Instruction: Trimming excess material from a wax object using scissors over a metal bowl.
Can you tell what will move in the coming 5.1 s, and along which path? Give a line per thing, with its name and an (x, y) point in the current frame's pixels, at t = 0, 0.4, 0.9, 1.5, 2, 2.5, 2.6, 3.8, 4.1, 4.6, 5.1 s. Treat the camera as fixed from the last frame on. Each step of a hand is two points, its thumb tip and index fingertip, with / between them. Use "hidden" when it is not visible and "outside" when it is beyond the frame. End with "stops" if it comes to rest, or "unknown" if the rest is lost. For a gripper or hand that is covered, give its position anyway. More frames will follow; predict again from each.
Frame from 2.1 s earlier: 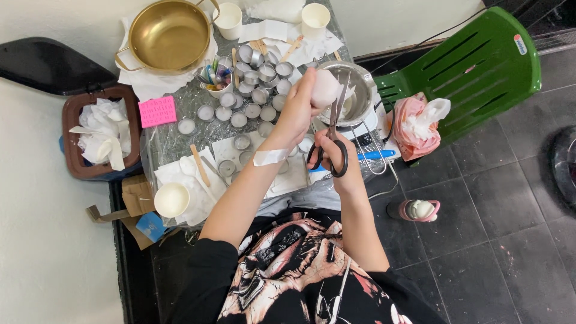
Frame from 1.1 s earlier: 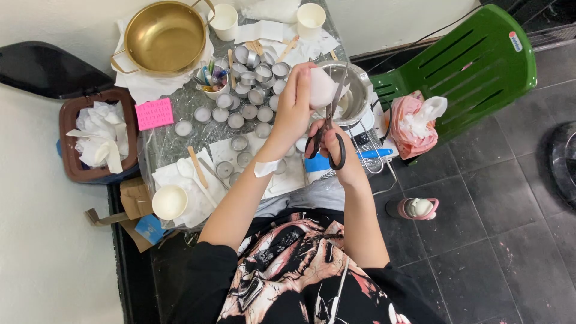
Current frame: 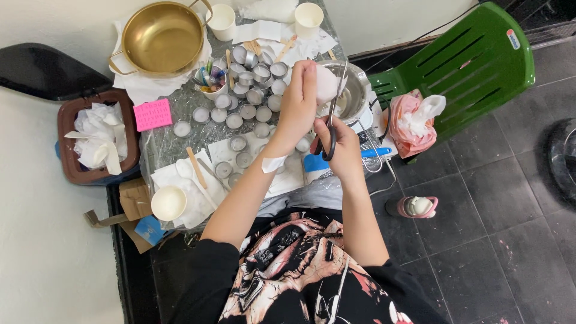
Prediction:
white wax lump: (326, 84) (324, 82) (322, 87) (301, 80) (287, 76) (279, 104) (281, 113) (290, 110) (295, 109) (294, 112) (290, 108)
black-handled scissors: (331, 117) (329, 118) (328, 119) (316, 121) (295, 126) (330, 176) (340, 179) (358, 102) (330, 149) (363, 116) (379, 109)
steel melting pot with wire handle: (341, 92) (341, 92) (341, 92) (341, 92) (341, 92) (341, 92) (341, 92) (341, 92) (341, 92) (343, 77) (339, 71)
left hand: (310, 68)/(317, 69) (306, 66)/(315, 69) (305, 70)/(319, 71) (282, 64)/(295, 63) (278, 63)/(281, 59) (270, 93)/(273, 87) (273, 103)/(276, 97) (285, 100)/(286, 96) (289, 98)/(293, 95) (286, 100)/(292, 96) (283, 99)/(288, 95)
right hand: (316, 122)/(314, 130) (323, 120)/(314, 131) (339, 117)/(312, 131) (313, 126)/(299, 135) (278, 143)/(276, 138) (320, 174)/(329, 166) (335, 175)/(343, 164) (340, 111)/(361, 102) (307, 150)/(331, 132) (356, 121)/(377, 105) (383, 121)/(387, 98)

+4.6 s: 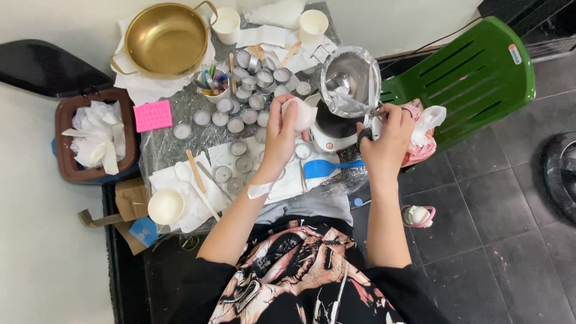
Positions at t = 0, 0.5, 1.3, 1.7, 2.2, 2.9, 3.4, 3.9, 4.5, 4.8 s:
white wax lump: (300, 114) (296, 111) (293, 115) (297, 109) (313, 101) (329, 92) (336, 88) (336, 96) (303, 90) (309, 92)
black-handled scissors: (368, 121) (384, 116) (404, 95) (445, 121) (320, 129) (329, 123) (331, 125) (331, 128) (311, 133) (318, 132)
steel melting pot with wire handle: (350, 82) (346, 76) (346, 92) stops
left hand: (292, 102)/(298, 98) (290, 101)/(295, 97) (286, 103)/(291, 99) (288, 97)/(295, 93) (306, 90)/(311, 85) (328, 79)/(327, 75) (337, 78)/(332, 70) (337, 84)/(336, 82) (318, 100)/(297, 71) (310, 93)/(311, 80)
right hand: (360, 126)/(382, 112) (387, 128)/(393, 105) (406, 106)/(412, 88) (406, 136)/(424, 120) (311, 139)/(302, 129) (322, 123)/(309, 129) (339, 113)/(310, 124) (346, 114)/(318, 125) (304, 138)/(292, 135) (302, 141)/(298, 132)

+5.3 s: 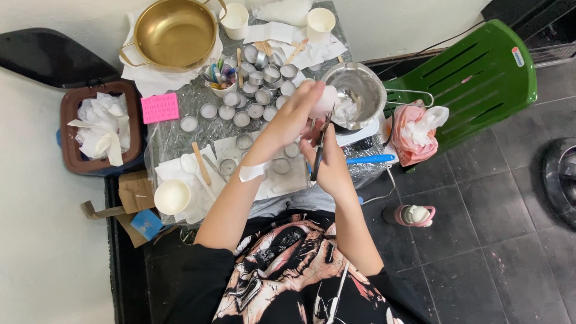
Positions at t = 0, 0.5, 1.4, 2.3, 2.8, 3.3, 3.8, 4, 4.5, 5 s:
white wax lump: (324, 101) (323, 94) (344, 94) (343, 101) (334, 99) (341, 93) (338, 94) (338, 92) (342, 88) (342, 87)
black-handled scissors: (322, 140) (324, 137) (332, 134) (330, 137) (330, 136) (334, 124) (334, 126) (336, 125) (339, 124) (338, 120)
left hand: (313, 84)/(325, 97) (329, 92)/(324, 85) (339, 79)/(343, 85) (337, 90)/(341, 95) (342, 94)/(334, 90) (351, 89)/(335, 85) (343, 86)/(334, 91) (338, 80)/(335, 90) (339, 78)/(340, 86) (343, 82)/(340, 81)
right hand: (300, 143)/(314, 126) (305, 147)/(309, 156) (314, 138)/(329, 132) (309, 151)/(311, 134) (313, 133)/(314, 138) (336, 119)/(320, 138) (341, 125)/(324, 144) (346, 124)/(325, 145) (346, 121)/(323, 136) (337, 118)/(320, 134)

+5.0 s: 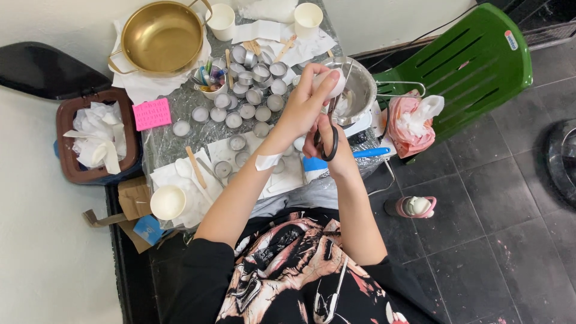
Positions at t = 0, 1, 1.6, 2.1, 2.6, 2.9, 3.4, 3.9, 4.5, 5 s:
white wax lump: (331, 83) (330, 82) (317, 91) (313, 94) (313, 94) (330, 86) (324, 82) (330, 91) (334, 97) (315, 80)
black-handled scissors: (329, 116) (328, 113) (322, 126) (319, 128) (321, 130) (333, 123) (328, 118) stops
left hand: (332, 77)/(329, 76) (327, 77)/(326, 75) (297, 64)/(317, 74) (318, 77)/(320, 89) (323, 81)/(314, 92) (339, 73)/(329, 87) (324, 76)/(323, 73) (337, 83)/(326, 92) (345, 102)/(330, 92) (319, 77)/(318, 77)
right hand: (328, 114)/(312, 132) (334, 111)/(309, 131) (306, 131)/(303, 132) (296, 137)/(307, 117) (296, 141)/(308, 145) (314, 127)/(316, 139) (327, 117)/(315, 132) (334, 112)/(314, 131) (321, 116)/(313, 134) (318, 122)/(315, 141)

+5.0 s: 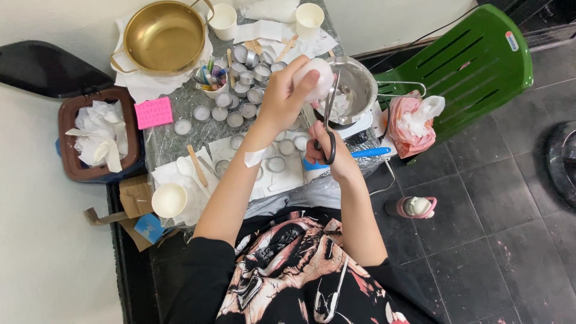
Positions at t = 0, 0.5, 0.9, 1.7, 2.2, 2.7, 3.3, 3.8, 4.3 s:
white wax lump: (315, 79) (316, 94) (318, 95) (315, 89) (322, 98) (324, 97) (325, 84) (324, 81) (316, 80)
black-handled scissors: (327, 121) (320, 130) (318, 134) (318, 134) (326, 137) (328, 135) (330, 128) (331, 126) (360, 127)
left hand: (319, 76)/(318, 76) (313, 79)/(316, 84) (315, 82)/(315, 86) (309, 77)/(319, 70) (318, 89)/(321, 80) (321, 88)/(323, 78) (325, 79)/(325, 63) (315, 73)/(322, 64) (311, 72)/(315, 62)
right hand: (318, 121)/(315, 140) (296, 145)/(306, 131) (295, 144)/(306, 144) (300, 147)/(310, 130) (300, 146)/(322, 119) (303, 149)/(319, 120) (311, 135)/(316, 140) (317, 134)/(317, 143) (332, 129)/(327, 132)

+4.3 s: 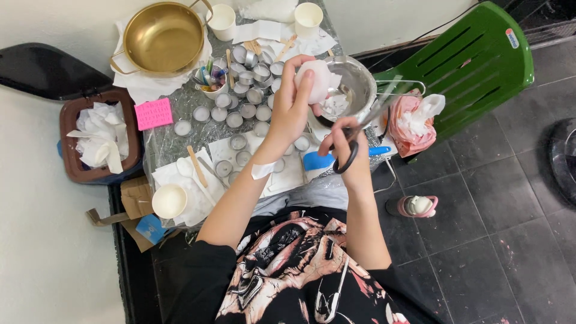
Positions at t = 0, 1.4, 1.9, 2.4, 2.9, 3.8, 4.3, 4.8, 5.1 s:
white wax lump: (315, 81) (324, 96) (325, 98) (316, 97) (314, 97) (320, 98) (323, 91) (323, 86) (324, 86)
black-handled scissors: (360, 127) (383, 96) (380, 100) (375, 90) (333, 134) (334, 132) (333, 126) (332, 124) (335, 116)
left hand: (310, 73)/(314, 63) (319, 89)/(323, 79) (322, 92)/(322, 80) (318, 98)/(314, 76) (304, 98)/(312, 76) (316, 92)/(323, 77) (314, 79)/(327, 73) (314, 79)/(323, 67) (314, 76)/(324, 68)
right hand: (332, 129)/(327, 133) (339, 104)/(366, 96) (339, 101)/(365, 99) (352, 93)/(373, 94) (310, 141)/(328, 117) (311, 144)/(322, 138) (319, 134)/(316, 136) (332, 127)/(315, 137) (337, 114)/(318, 132)

